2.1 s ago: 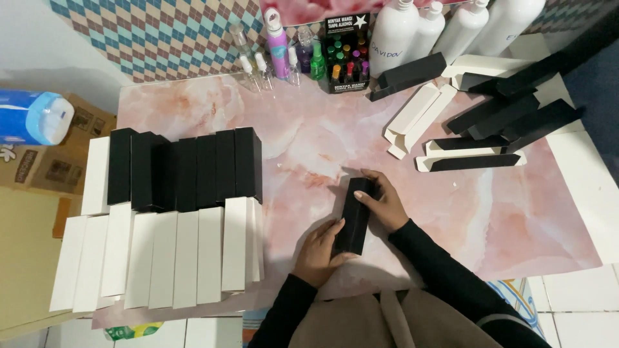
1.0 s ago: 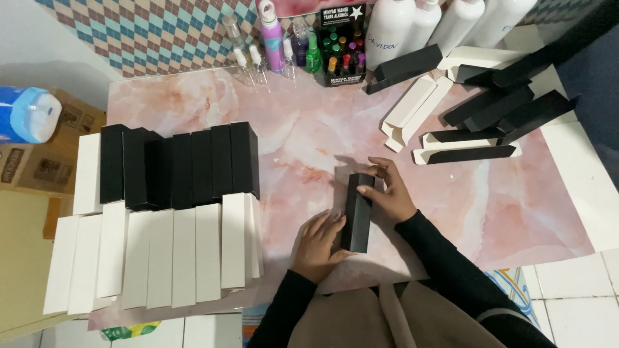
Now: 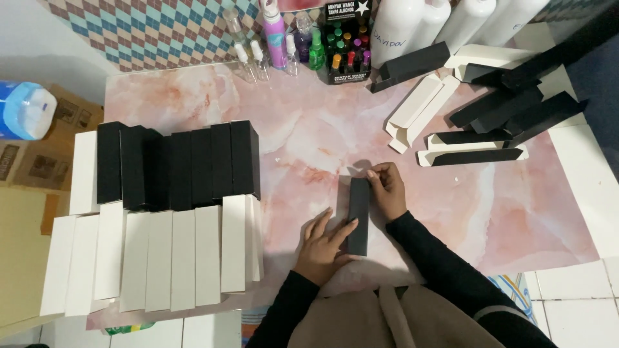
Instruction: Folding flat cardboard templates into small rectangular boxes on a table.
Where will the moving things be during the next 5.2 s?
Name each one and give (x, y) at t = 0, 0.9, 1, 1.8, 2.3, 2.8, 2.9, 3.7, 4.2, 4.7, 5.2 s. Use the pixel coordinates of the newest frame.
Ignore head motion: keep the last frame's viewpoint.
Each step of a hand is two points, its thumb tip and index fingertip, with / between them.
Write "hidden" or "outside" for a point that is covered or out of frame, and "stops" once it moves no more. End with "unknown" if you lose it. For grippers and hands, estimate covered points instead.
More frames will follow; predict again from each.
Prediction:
folded black cardboard box: (358, 217) (358, 220) (358, 219) (361, 219) (358, 220) (353, 227) (348, 231) (169, 184) (150, 144) (153, 157) (155, 165)
left hand: (358, 257)/(356, 220) (363, 263)/(358, 222) (360, 261)/(355, 220) (365, 261)/(359, 220) (363, 269)/(357, 219) (355, 257)/(350, 227) (351, 258)/(346, 231) (197, 230)/(160, 187) (178, 178)/(154, 139) (189, 183)/(164, 151) (200, 219)/(176, 166)
right hand: (370, 172)/(373, 171) (363, 178)/(359, 178) (367, 176)/(364, 174) (361, 182)/(360, 176) (380, 193)/(379, 186) (362, 235)/(362, 214) (361, 243)/(359, 219) (194, 231)/(183, 186) (126, 159)/(147, 140) (134, 157)/(141, 149) (173, 234)/(156, 180)

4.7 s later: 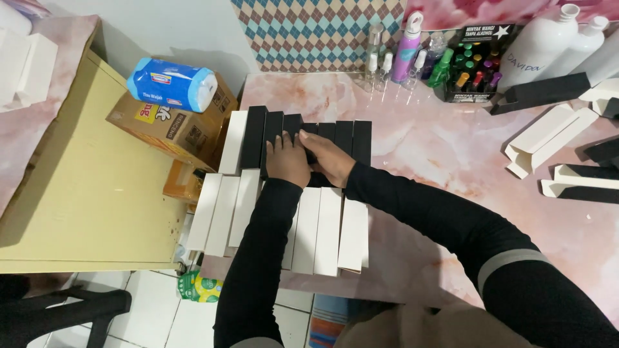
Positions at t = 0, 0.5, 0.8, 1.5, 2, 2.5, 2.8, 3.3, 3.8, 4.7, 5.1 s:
black box template with white flaps: outside outside outside outside outside outside outside outside outside outside (615, 173)
left hand: (310, 169)/(296, 138) (361, 189)/(357, 138) (462, 252)/(479, 207) (487, 245)/(486, 221) (486, 241)/(487, 218) (486, 241)/(488, 217) (485, 242)/(487, 220) (488, 242)/(493, 215) outside outside (607, 179)/(605, 154)
right hand: (300, 131)/(294, 129) (363, 189)/(355, 142) (467, 276)/(452, 227) (485, 246)/(480, 219) (492, 237)/(481, 211) (492, 236)/(481, 212) (494, 238)/(482, 213) (501, 241)/(490, 213) outside outside (617, 215)/outside

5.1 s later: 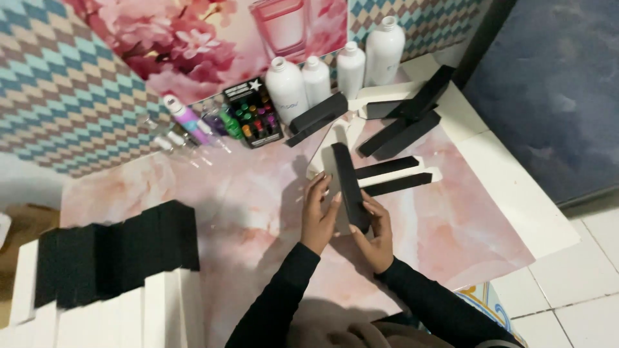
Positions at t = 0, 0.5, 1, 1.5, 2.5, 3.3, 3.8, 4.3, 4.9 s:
black box template with white flaps: (346, 186) (286, 240) (288, 237) (297, 246) (379, 93) (389, 101) stops
flat black box template: (399, 136) (399, 136) (399, 136) (399, 136) (399, 136) (407, 128) (413, 130) (394, 132) (321, 233)
left hand: (337, 196)/(329, 175) (284, 254)/(269, 237) (290, 258)/(269, 236) (303, 260)/(295, 238) (372, 119)/(386, 87) (393, 139)/(393, 119) (393, 152)/(394, 133) (361, 144)/(370, 131) (287, 261)/(294, 242)
right hand: (351, 224)/(364, 204) (293, 272)/(294, 248) (310, 256)/(301, 243) (302, 255)/(300, 249) (377, 90)/(393, 92) (404, 133)/(407, 129) (400, 151)/(404, 144) (398, 160)/(406, 150) (346, 236)/(348, 221)

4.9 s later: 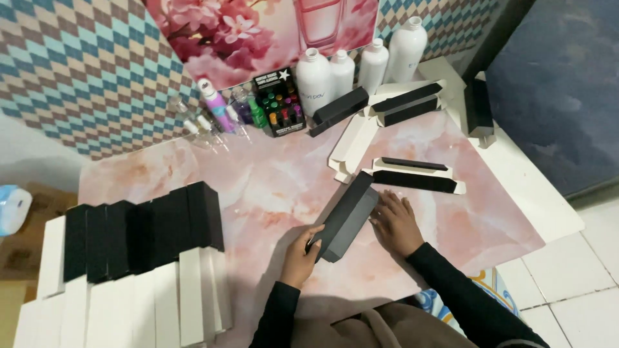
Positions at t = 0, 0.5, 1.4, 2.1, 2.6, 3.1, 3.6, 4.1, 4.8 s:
flat black box template: (345, 217) (328, 233) (320, 229) (319, 230) (320, 219) (321, 216) (323, 233) stops
left hand: (319, 240)/(324, 223) (321, 271)/(310, 247) (320, 273)/(313, 252) (320, 269)/(314, 249) (319, 233)/(311, 213) (317, 228)/(309, 209) (321, 227)/(311, 205) stops
right hand: (370, 220)/(372, 207) (337, 261)/(342, 243) (336, 258)/(340, 239) (336, 258)/(341, 241) (333, 248)/(340, 232) (325, 204)/(335, 195) (323, 206)/(326, 202) (330, 210)/(331, 206) (344, 261)/(353, 259)

